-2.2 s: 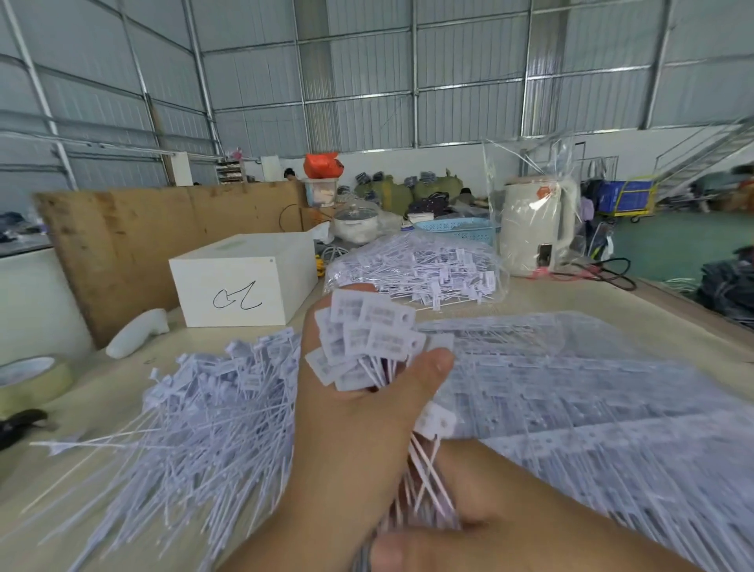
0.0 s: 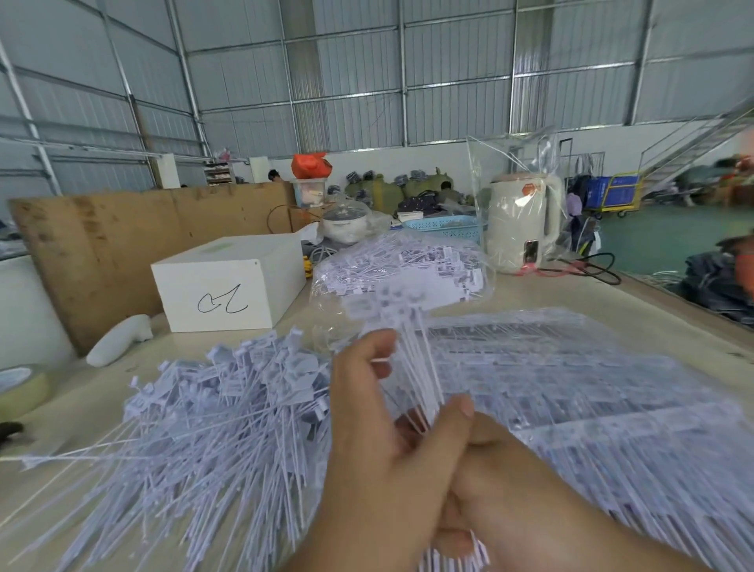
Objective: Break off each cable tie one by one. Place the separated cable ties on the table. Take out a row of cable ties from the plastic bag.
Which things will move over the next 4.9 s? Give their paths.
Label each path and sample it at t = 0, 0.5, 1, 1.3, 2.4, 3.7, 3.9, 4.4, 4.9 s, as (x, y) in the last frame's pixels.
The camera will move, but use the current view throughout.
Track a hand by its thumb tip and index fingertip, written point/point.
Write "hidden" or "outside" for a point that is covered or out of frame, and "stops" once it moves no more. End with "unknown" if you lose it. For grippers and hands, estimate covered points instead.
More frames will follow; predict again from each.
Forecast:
row of white cable ties: hidden hidden (403, 482) (409, 476) (438, 428) (444, 426) (435, 448) (441, 418) (446, 417)

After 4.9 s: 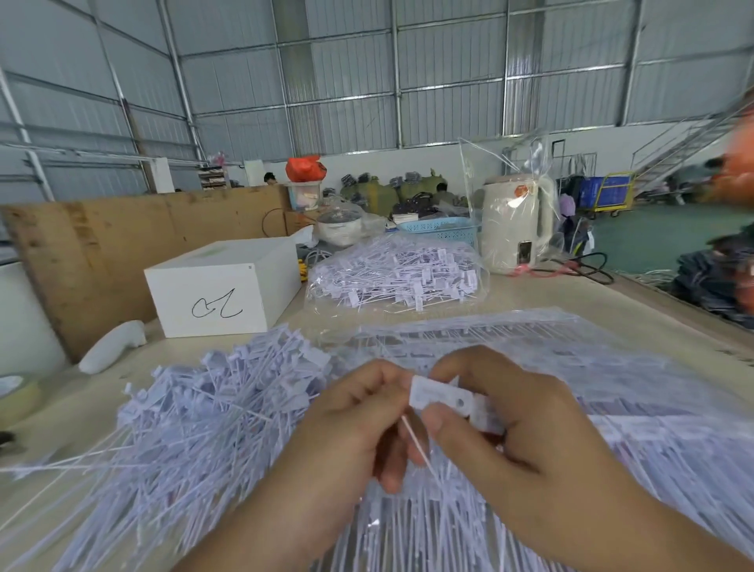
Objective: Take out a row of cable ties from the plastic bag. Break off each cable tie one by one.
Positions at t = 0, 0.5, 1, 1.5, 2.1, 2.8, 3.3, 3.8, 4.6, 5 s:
row of white cable ties: (442, 419) (444, 445) (430, 419) (440, 423) (421, 431) (439, 440) (436, 442) (415, 431) (416, 413) (441, 428)
left hand: (428, 391)/(429, 407) (440, 413)/(434, 434) (437, 382)/(435, 422) (417, 384)/(445, 415) (438, 416)/(439, 419) (442, 402)/(457, 418) (448, 414)/(451, 424) (421, 427)/(440, 408) (452, 427)/(465, 402) (454, 439)/(471, 418)
right hand: (431, 419)/(427, 393) (398, 466)/(390, 404) (416, 404)/(442, 444) (415, 434)/(414, 371) (420, 438)/(455, 456) (447, 401)/(426, 378) (439, 516)/(430, 330) (420, 435)/(449, 449) (429, 425)/(400, 354) (419, 460)/(404, 338)

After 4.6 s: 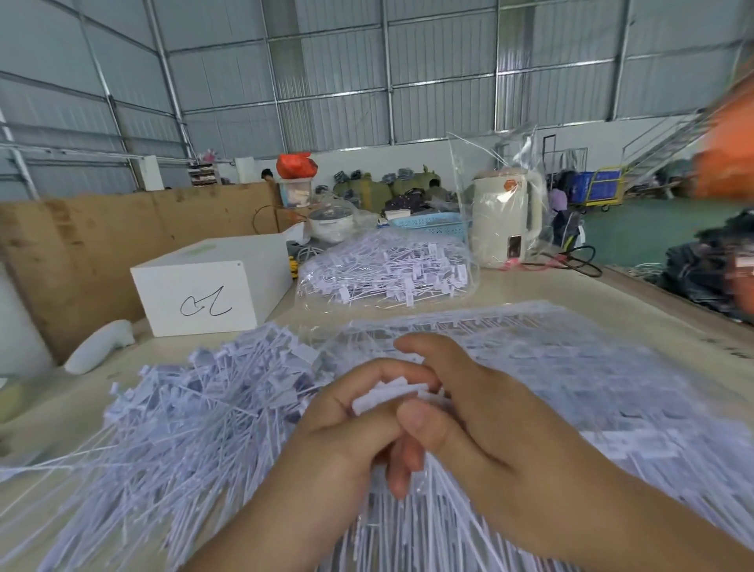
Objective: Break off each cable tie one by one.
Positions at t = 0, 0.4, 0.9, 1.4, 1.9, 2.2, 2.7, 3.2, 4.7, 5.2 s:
row of white cable ties: (406, 407) (431, 423) (396, 422) (401, 391) (398, 411) (400, 427) (397, 414) (407, 411) (393, 415) (377, 394)
left hand: (431, 417)/(446, 393) (434, 429)/(453, 409) (402, 404)/(399, 383) (391, 363)/(396, 349) (400, 384)/(405, 376) (425, 425)/(418, 402) (409, 403)/(398, 376) (420, 403)/(409, 376) (399, 382)/(384, 375) (381, 368)/(359, 355)
right hand: (407, 415)/(382, 346) (397, 451)/(384, 329) (416, 425)/(468, 439) (417, 362)/(438, 403) (401, 421)/(399, 369) (403, 437)/(407, 396) (416, 401)/(470, 438) (418, 393)/(411, 389) (413, 420)/(458, 425) (440, 332)/(496, 391)

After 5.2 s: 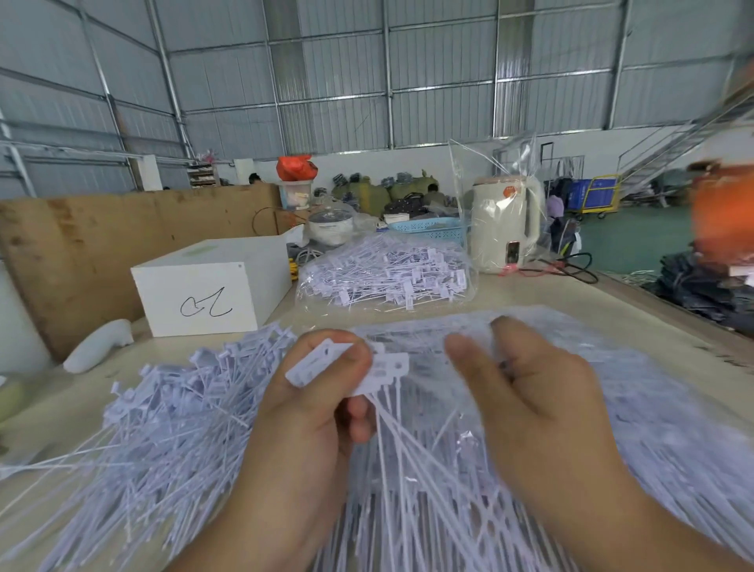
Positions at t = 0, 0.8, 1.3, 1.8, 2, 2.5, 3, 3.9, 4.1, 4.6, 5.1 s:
row of white cable ties: (383, 395) (386, 420) (389, 412) (388, 409) (385, 402) (386, 404) (397, 413) (408, 409) (406, 413) (409, 413) (403, 408)
left hand: (387, 370)/(366, 357) (419, 405)/(398, 386) (409, 400)/(377, 379) (397, 382)/(378, 380) (389, 375)/(369, 371) (394, 373)/(380, 373) (403, 383)/(392, 386) (418, 386)/(405, 381) (422, 397)/(408, 390) (413, 405)/(412, 390) (410, 381)/(408, 356)
right hand: (446, 336)/(498, 394) (406, 431)/(393, 349) (424, 410)/(467, 429) (429, 392)/(474, 423) (429, 377)/(475, 420) (438, 360)/(460, 402) (423, 378)/(451, 423) (408, 421)/(416, 316) (404, 433)/(426, 307) (400, 435)/(388, 362) (409, 401)/(451, 444)

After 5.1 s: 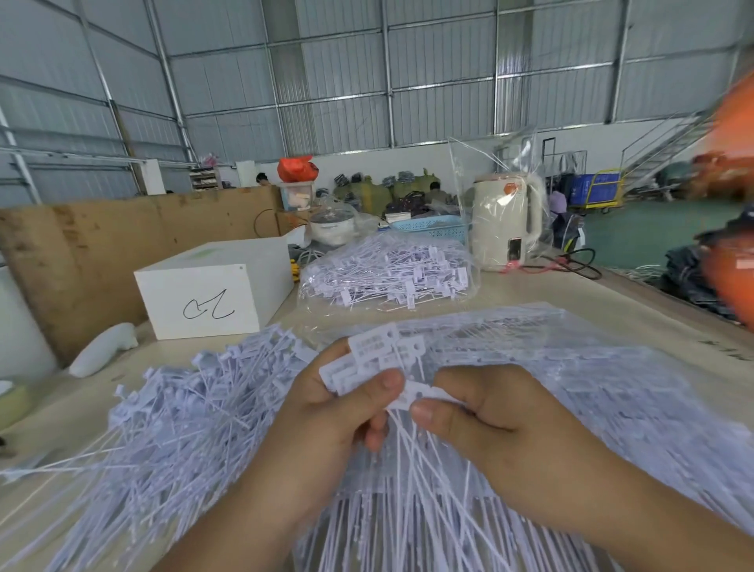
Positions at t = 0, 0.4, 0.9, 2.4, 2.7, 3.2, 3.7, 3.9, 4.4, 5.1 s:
row of white cable ties: (401, 407) (399, 395) (410, 406) (412, 377) (346, 352) (344, 351) (393, 357) (357, 322) (265, 341) (251, 373)
single white cable tie: hidden hidden hidden hidden (443, 437) (406, 420) (424, 385) (362, 375) (293, 354) hidden
left hand: (407, 380)/(405, 354) (415, 381)/(399, 358) (409, 376)/(412, 378) (419, 454)/(450, 420) (356, 375)/(371, 375) (354, 375)/(364, 372) (423, 383)/(431, 381) (354, 350)/(371, 386) (264, 357)/(240, 337) (399, 440)/(393, 426)
right hand: (407, 400)/(449, 442) (413, 390)/(436, 396) (387, 407)/(374, 381) (437, 330)/(434, 344) (432, 433)/(401, 421) (404, 421)/(395, 429) (418, 378)/(420, 374) (415, 351)/(404, 356) (374, 456)/(374, 460) (415, 396)/(434, 403)

